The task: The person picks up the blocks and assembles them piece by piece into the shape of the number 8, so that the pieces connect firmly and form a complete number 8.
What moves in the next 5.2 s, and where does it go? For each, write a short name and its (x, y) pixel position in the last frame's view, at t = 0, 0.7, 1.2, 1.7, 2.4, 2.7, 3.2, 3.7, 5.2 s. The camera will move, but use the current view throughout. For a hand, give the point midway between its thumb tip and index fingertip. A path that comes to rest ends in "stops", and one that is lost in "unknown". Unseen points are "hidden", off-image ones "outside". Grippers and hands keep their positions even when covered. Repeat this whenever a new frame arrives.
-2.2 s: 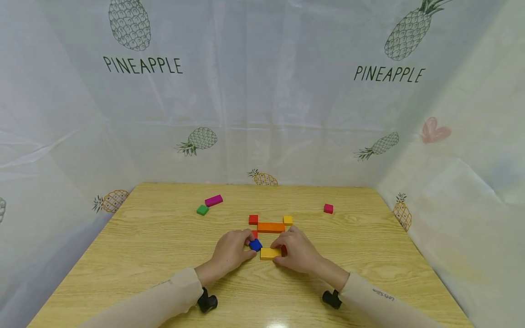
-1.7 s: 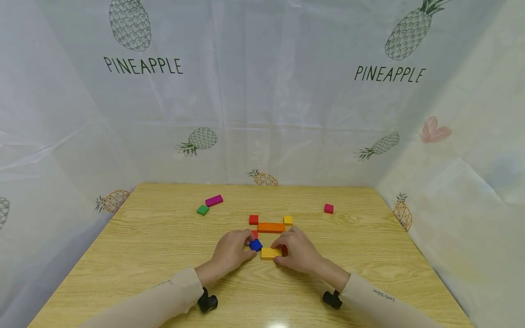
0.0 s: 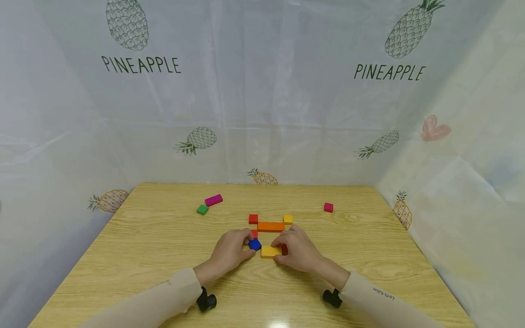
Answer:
small pink square block: (328, 207) (328, 207) (328, 207) (328, 207) (329, 207) (329, 207) (323, 205) (308, 205) (283, 210)
right hand: (274, 257) (282, 242) (316, 209) (332, 205) (333, 208) (332, 209) (325, 207) (309, 208) (286, 212)

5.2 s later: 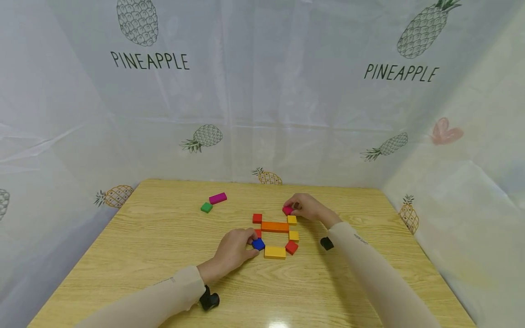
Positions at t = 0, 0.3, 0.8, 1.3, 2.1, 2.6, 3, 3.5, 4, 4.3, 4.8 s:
left hand: (258, 251) (258, 251) (258, 251) (258, 251) (258, 251) (258, 252) (257, 251) (242, 234) (221, 206) (217, 198) (217, 198)

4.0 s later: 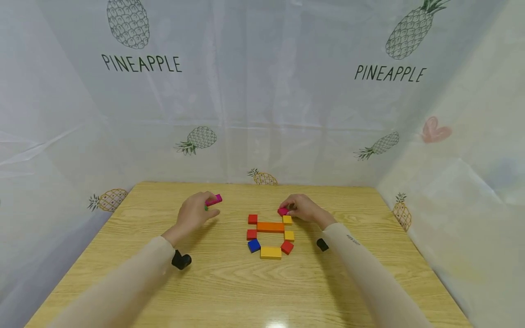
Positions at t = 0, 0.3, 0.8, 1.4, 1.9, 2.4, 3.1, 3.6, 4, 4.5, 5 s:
small green square block: (205, 209) (205, 209) (205, 209) (203, 208) (203, 209) (218, 203) (248, 203) (255, 206) (258, 209) stops
left hand: (216, 208) (212, 200) (212, 200) (200, 210) (201, 213) (218, 207) (249, 208) (256, 210) (260, 213) stops

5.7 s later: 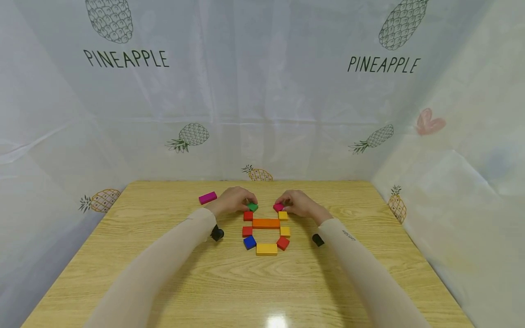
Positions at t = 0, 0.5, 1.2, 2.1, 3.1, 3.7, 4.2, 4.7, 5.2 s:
magenta rectangular block: (208, 198) (208, 198) (208, 198) hidden (208, 197) (210, 196) (229, 192) (249, 192) (261, 195)
left hand: (254, 210) (254, 210) (253, 209) (218, 190) (205, 201) (208, 199) (228, 195) (249, 195) (261, 199)

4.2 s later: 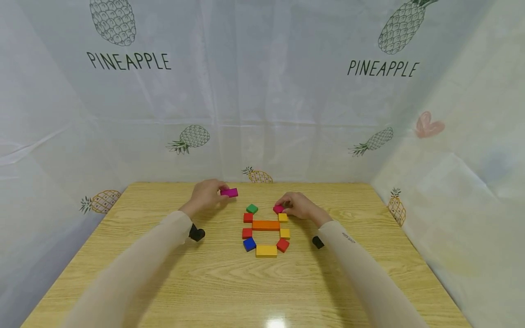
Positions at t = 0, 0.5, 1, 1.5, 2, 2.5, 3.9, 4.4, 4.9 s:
magenta rectangular block: (229, 193) (249, 193) (261, 197) (264, 200) (265, 204) stops
left hand: (228, 197) (249, 197) (261, 201) (265, 203) (265, 207) stops

